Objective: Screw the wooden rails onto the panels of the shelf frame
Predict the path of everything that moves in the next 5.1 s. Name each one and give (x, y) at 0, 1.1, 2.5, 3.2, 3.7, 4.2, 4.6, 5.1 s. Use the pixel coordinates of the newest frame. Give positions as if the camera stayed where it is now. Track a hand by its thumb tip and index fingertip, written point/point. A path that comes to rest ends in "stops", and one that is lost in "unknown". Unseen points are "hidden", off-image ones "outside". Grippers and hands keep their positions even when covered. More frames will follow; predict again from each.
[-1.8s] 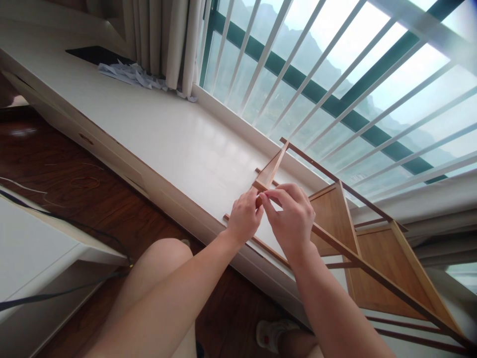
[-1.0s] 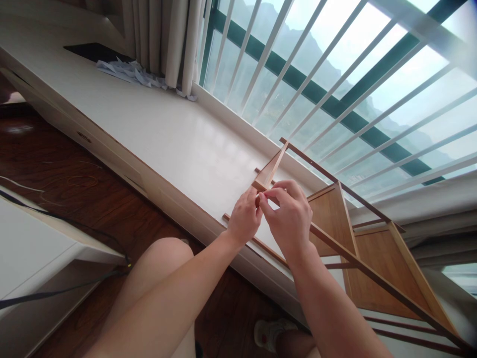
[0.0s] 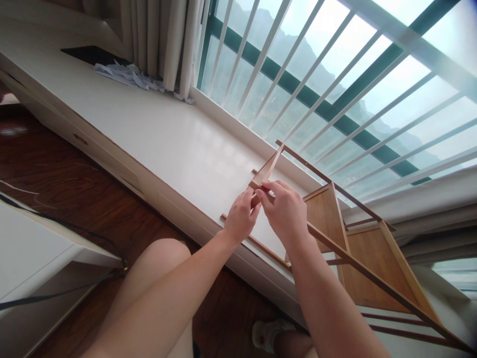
small silver hex key: hidden hidden hidden (259, 210) (257, 202) stops
left hand: (258, 204)/(259, 194) (261, 204)/(256, 191) (285, 256)/(287, 256) (260, 202)/(261, 210) (255, 197)/(259, 202) stops
right hand: (262, 192)/(261, 187) (275, 198)/(280, 186) (294, 291)/(292, 281) (255, 217)/(257, 224) (252, 210)/(252, 217) (251, 208)/(252, 213) stops

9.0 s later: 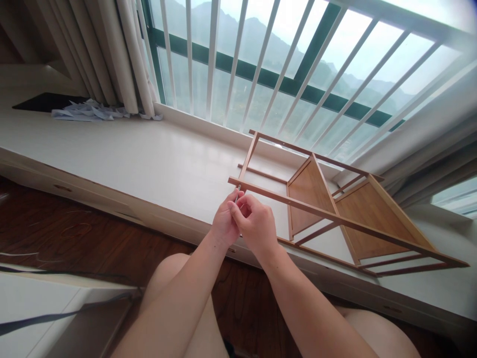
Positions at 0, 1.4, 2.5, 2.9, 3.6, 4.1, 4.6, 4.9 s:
small silver hex key: (236, 199) (238, 196) (266, 246) (297, 298) (325, 299) (283, 204) (246, 206) (243, 198)
left hand: (238, 191)/(240, 198) (237, 189)/(244, 201) (273, 239)/(265, 247) (303, 293)/(293, 293) (331, 291)/(318, 292) (283, 197)/(282, 200) (243, 197)/(245, 205) (242, 193)/(246, 196)
right hand: (232, 206)/(238, 213) (240, 200)/(233, 210) outside (308, 351)/(291, 337) (306, 341)/(297, 349) (291, 291)/(280, 279) (251, 222)/(252, 215) (239, 212)/(242, 210)

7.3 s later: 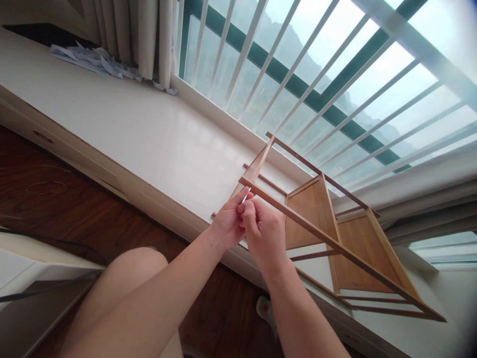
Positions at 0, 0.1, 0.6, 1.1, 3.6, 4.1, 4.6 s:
right hand: (250, 205)/(242, 217) (248, 205)/(242, 216) (240, 208)/(246, 212) (239, 208)/(247, 210) (242, 201)/(248, 221) (238, 202)/(251, 219) (237, 202)/(250, 217)

